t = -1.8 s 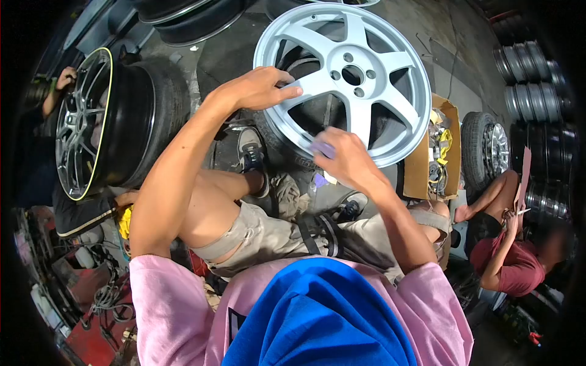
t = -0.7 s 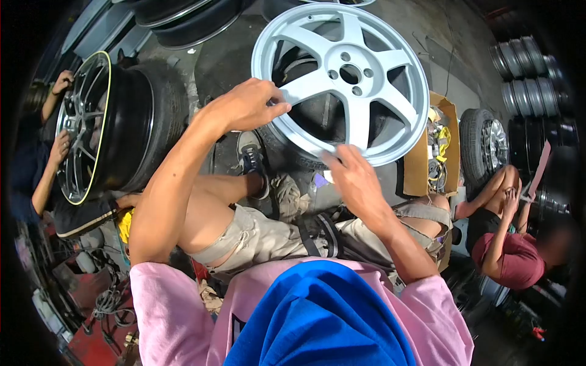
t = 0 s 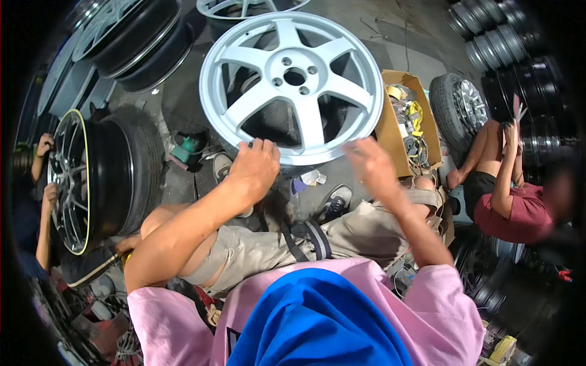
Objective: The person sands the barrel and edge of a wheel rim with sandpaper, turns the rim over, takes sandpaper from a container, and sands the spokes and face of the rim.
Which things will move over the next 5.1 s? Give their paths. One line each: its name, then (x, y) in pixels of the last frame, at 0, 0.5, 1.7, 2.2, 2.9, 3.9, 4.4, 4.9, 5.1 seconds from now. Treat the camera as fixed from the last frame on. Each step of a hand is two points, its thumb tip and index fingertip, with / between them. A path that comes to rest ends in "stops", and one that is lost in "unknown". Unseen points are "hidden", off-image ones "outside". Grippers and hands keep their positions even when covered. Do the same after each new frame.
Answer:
small purple sandpaper piece: (349, 148) (379, 123) (342, 92) (351, 66) (357, 135) (280, 149) (277, 161) (267, 155) (325, 153)
left hand: (263, 170)/(267, 155) (259, 183)/(256, 146) (209, 61)/(199, 65) (218, 106)/(212, 112) (233, 77)/(228, 62) (239, 83)/(233, 66) (238, 85)/(233, 66) (236, 85)/(230, 66) (232, 85)/(229, 66)
right hand: (360, 160)/(349, 148) (383, 135)/(375, 123) (345, 90)/(345, 97) (351, 64)/(351, 69) (362, 148)/(361, 143) (291, 159)/(287, 153) (282, 174)/(272, 161) (281, 175)/(266, 164) (332, 174)/(321, 161)

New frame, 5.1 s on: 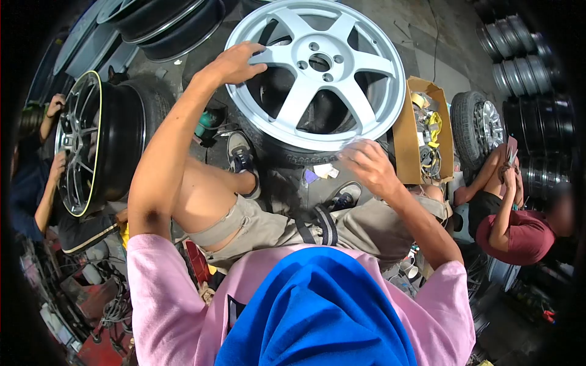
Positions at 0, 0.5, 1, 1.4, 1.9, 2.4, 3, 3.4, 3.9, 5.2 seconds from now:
small purple sandpaper piece: (346, 148) (262, 119) (338, 144) (357, 143) (363, 140) (354, 143) (341, 149) (366, 129) (286, 131) (338, 141)
left hand: (262, 66)/(261, 46) (272, 65)/(266, 43) (307, 102)/(298, 96) (316, 135)/(308, 130) (300, 142)/(302, 143) (301, 139)/(304, 138) (311, 158)/(313, 155) (308, 133)/(304, 131) (284, 100)/(284, 98) (284, 100)/(281, 96)
right hand: (349, 170)/(341, 156) (260, 141)/(254, 131) (341, 161)/(337, 149) (356, 155)/(352, 147) (366, 151)/(360, 143) (352, 151)/(349, 143) (350, 164)/(345, 155) (375, 140)/(369, 135) (297, 144)/(292, 136) (341, 154)/(342, 146)

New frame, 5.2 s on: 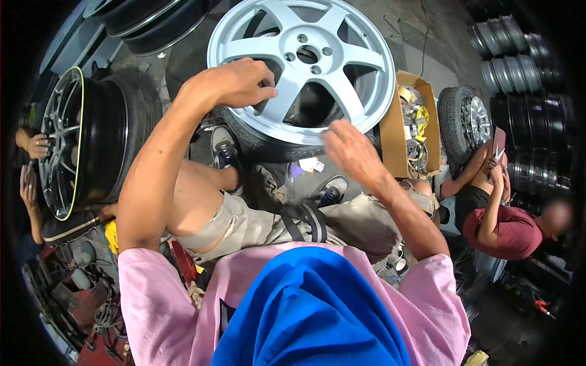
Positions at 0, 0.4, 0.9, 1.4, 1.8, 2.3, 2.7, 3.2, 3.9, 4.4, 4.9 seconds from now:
pale blue-white six-spoke wheel rim: (306, 59) (306, 59) (306, 59) (306, 59) (304, 61) (300, 62) (295, 66) (299, 64) stops
small purple sandpaper piece: (327, 135) (330, 137) (312, 137) (418, 88) (408, 72) (369, 49) (364, 89) (366, 133) (366, 133) (365, 136) (322, 142)
left hand: (271, 93)/(268, 88) (267, 93)/(262, 90) (271, 91)/(266, 87) (246, 68)/(241, 68) (219, 70)/(204, 84) (231, 82)/(221, 89) (217, 24)/(210, 23) (273, 61)/(261, 42) (253, 68)/(242, 49) stops
right hand: (330, 148)/(331, 140) (333, 149)/(332, 142) (315, 145)/(310, 137) (415, 92)/(412, 84) (404, 66)/(406, 61) (366, 48)/(367, 45) (363, 92)/(363, 90) (372, 149)/(366, 135) (367, 146)/(362, 136) (364, 144)/(361, 136) (327, 153)/(323, 142)

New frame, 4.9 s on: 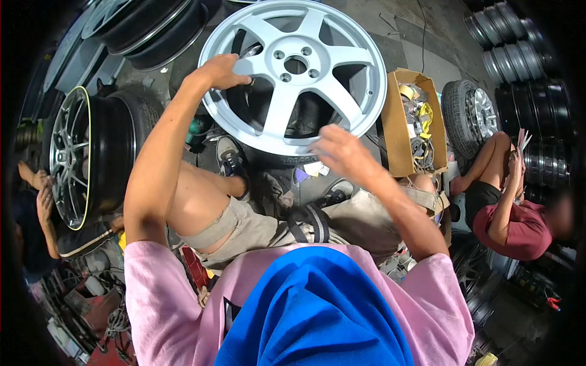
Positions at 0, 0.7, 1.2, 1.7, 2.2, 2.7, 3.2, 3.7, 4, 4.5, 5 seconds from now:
small purple sandpaper piece: (316, 146) (329, 143) (361, 139) (344, 141) (374, 130) (376, 119) (372, 74) (365, 40) (358, 34) (347, 24) (335, 16)
left hand: (248, 81)/(235, 62) (249, 82)/(236, 59) (251, 79)/(238, 63) (246, 75)/(237, 57) (303, 150)/(300, 137) (305, 166)/(299, 152) (270, 140)/(263, 131) (254, 124)/(247, 118) (265, 118)/(258, 112) (269, 132)/(264, 120) (257, 123)/(252, 111)
right hand: (321, 157)/(316, 147) (333, 152)/(331, 145) (367, 154)/(357, 138) (356, 155)/(343, 141) (381, 146)/(372, 133) (378, 129)/(379, 127) (378, 93)/(383, 95) (365, 46)/(363, 39) (350, 27)/(349, 23) (274, 10)/(269, 6) (338, 18)/(332, 14)

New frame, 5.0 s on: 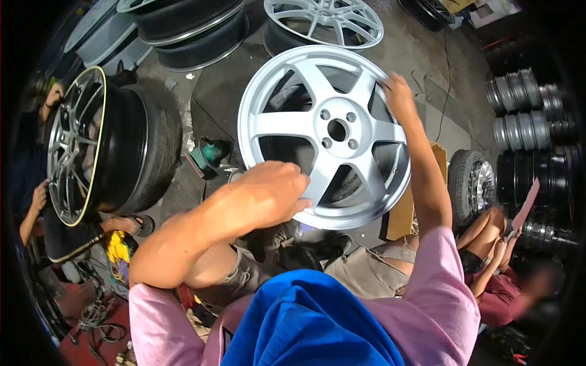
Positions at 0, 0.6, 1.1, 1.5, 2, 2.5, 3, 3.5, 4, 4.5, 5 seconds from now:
small purple sandpaper piece: (385, 82) (297, 233) (236, 111) (302, 45) (339, 89) (373, 140) (399, 187) (398, 123) (393, 167) (387, 172) (378, 188)
left hand: (303, 206)/(298, 189) (251, 129)/(240, 122) (202, 120)/(195, 122) (218, 119)/(212, 120) (223, 118)/(216, 118) (232, 107)/(229, 107) (256, 109)/(239, 109) (266, 161)/(260, 158) (267, 80)/(258, 68) (269, 140)/(256, 137) (262, 89)/(253, 76)
right hand: (387, 86)/(382, 80) (310, 241)/(295, 227) (255, 117)/(236, 112) (309, 51)/(302, 44) (275, 78)/(267, 74) (283, 65)/(274, 61) (408, 185)/(407, 184) (395, 123)/(397, 119) (392, 166)/(391, 166) (387, 174)/(385, 170) (372, 196)/(378, 183)

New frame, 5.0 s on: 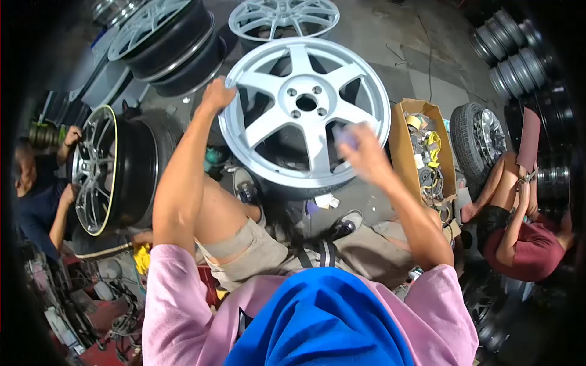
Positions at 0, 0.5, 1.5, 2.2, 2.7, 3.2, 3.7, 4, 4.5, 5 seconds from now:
small purple sandpaper piece: (345, 138) (363, 169) (349, 163) (390, 134) (352, 173) (339, 173) (353, 164) (367, 153) (374, 162) (370, 162)
left hand: (234, 89)/(226, 82) (279, 133)/(260, 123) (276, 135)/(263, 119) (277, 136)/(263, 119) (280, 137)/(266, 117) (278, 137)/(265, 117) (278, 137)/(267, 116) (277, 138)/(263, 121) (286, 133)/(271, 121) (293, 191)/(280, 185)
right hand: (340, 146)/(346, 134) (371, 178)/(364, 169) (360, 173)/(351, 165) (397, 144)/(387, 137) (363, 184)/(355, 179) (350, 189)/(344, 182) (357, 174)/(357, 168) (371, 159)/(372, 154) (380, 168)/(373, 163) (374, 172)/(371, 166)

